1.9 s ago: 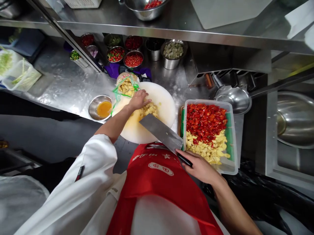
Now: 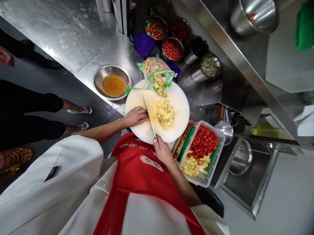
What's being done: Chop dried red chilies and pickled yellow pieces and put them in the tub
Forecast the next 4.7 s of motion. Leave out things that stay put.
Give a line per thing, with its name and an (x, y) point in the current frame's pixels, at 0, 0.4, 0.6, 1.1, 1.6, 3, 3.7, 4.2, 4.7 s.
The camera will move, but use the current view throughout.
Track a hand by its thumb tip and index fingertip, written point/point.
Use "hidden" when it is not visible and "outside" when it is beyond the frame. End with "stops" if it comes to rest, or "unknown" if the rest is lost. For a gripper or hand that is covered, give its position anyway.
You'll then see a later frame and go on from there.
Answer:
handful of yellow pickled ginger chunks: (145, 117) (145, 120) (144, 119) (144, 120) (144, 120) (143, 121) (142, 121) stops
right hand: (156, 141)/(154, 136) (157, 145)/(155, 141) (155, 140)/(153, 136) (156, 141)/(153, 137) (157, 143)/(153, 138) (154, 140)/(150, 137) (151, 139)/(148, 137) (158, 139)/(158, 147) (162, 143)/(161, 149)

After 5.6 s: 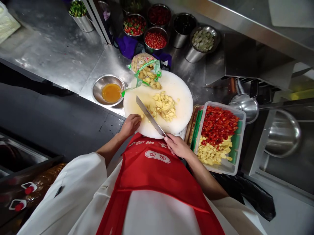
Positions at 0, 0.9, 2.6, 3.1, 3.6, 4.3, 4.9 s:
steel cleaver with black handle: (151, 117) (146, 117) (145, 118) (143, 116) (141, 113) (142, 111) (141, 115)
right hand: (164, 138)/(164, 142) (159, 138)/(157, 136) (160, 137)/(159, 140) unknown

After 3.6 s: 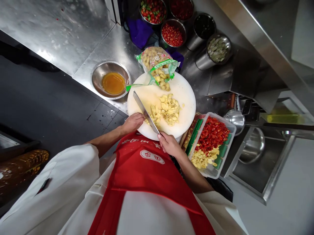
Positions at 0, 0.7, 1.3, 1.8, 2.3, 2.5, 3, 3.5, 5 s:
steel cleaver with black handle: (146, 114) (149, 112) (147, 115) (170, 116) (174, 133) (184, 138) (176, 117) (185, 129) (207, 147)
pile of sliced yellow pickled ginger: (168, 109) (168, 109) (168, 109) (168, 109) (171, 108) (168, 104) (165, 113) (165, 113) (215, 142)
handful of yellow pickled ginger chunks: (146, 120) (146, 121) (145, 119) (157, 111) hidden hidden hidden hidden hidden
left hand: (144, 121)/(145, 122) (146, 124)/(147, 123) (144, 124)/(146, 123) (159, 111)/(158, 111) (173, 113)/(174, 101) (167, 104)/(167, 93) (169, 108)/(171, 99) (173, 111)/(178, 107) (234, 141)/(236, 137)
right hand: (158, 135)/(155, 138) (160, 134)/(160, 141) (158, 136)/(157, 142) (176, 143)/(172, 131) (186, 156)/(177, 146) (197, 169)/(193, 155) (173, 146)/(174, 133) (176, 151)/(176, 149) (189, 154)/(189, 153)

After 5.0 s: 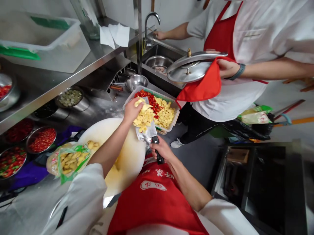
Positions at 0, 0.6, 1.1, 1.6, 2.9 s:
steel cleaver with black handle: (146, 125) (167, 122) (173, 142) (146, 148) (193, 112)
pile of sliced yellow pickled ginger: (144, 116) (167, 114) stops
left hand: (143, 103)/(141, 99) (172, 121)/(174, 118) (169, 113)/(169, 114) (115, 120)/(115, 126) (169, 116)/(168, 117)
right hand: (149, 145)/(152, 140) (167, 132)/(169, 131) (177, 166)/(179, 164) (158, 174)/(160, 169) (184, 138)/(190, 136)

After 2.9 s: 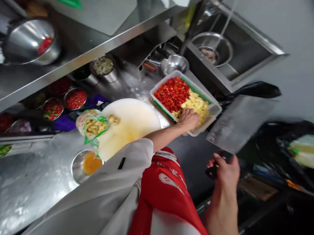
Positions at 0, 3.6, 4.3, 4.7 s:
steel cleaver with black handle: (240, 125) (138, 115) stops
heap of whole yellow pickled ginger pieces: (96, 126) hidden (114, 131) (118, 132)
right hand: (211, 152)/(219, 152) (153, 130)/(155, 129) stops

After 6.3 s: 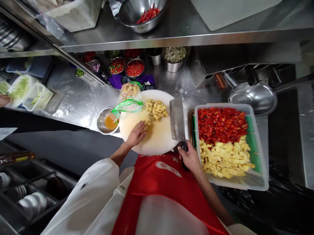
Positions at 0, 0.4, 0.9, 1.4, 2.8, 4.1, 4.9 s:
steel cleaver with black handle: (178, 121) (165, 136) (172, 143) (168, 154) (157, 143) (146, 136) (144, 138)
handful of yellow pickled ginger chunks: (147, 125) (144, 130) (143, 131) (146, 133) (144, 137) (145, 143) (144, 143)
left hand: (144, 131)/(145, 125) (142, 139)/(140, 136) (146, 139)/(147, 138) (148, 136)/(148, 129) (147, 139)/(144, 137) (144, 141)/(147, 140) (146, 145)/(146, 142)
right hand: (179, 147)/(180, 143) (180, 163)/(179, 154) (179, 175)/(182, 167) (172, 187)/(175, 178) (178, 165)/(172, 154) (161, 154)/(160, 150) (161, 156)/(161, 153)

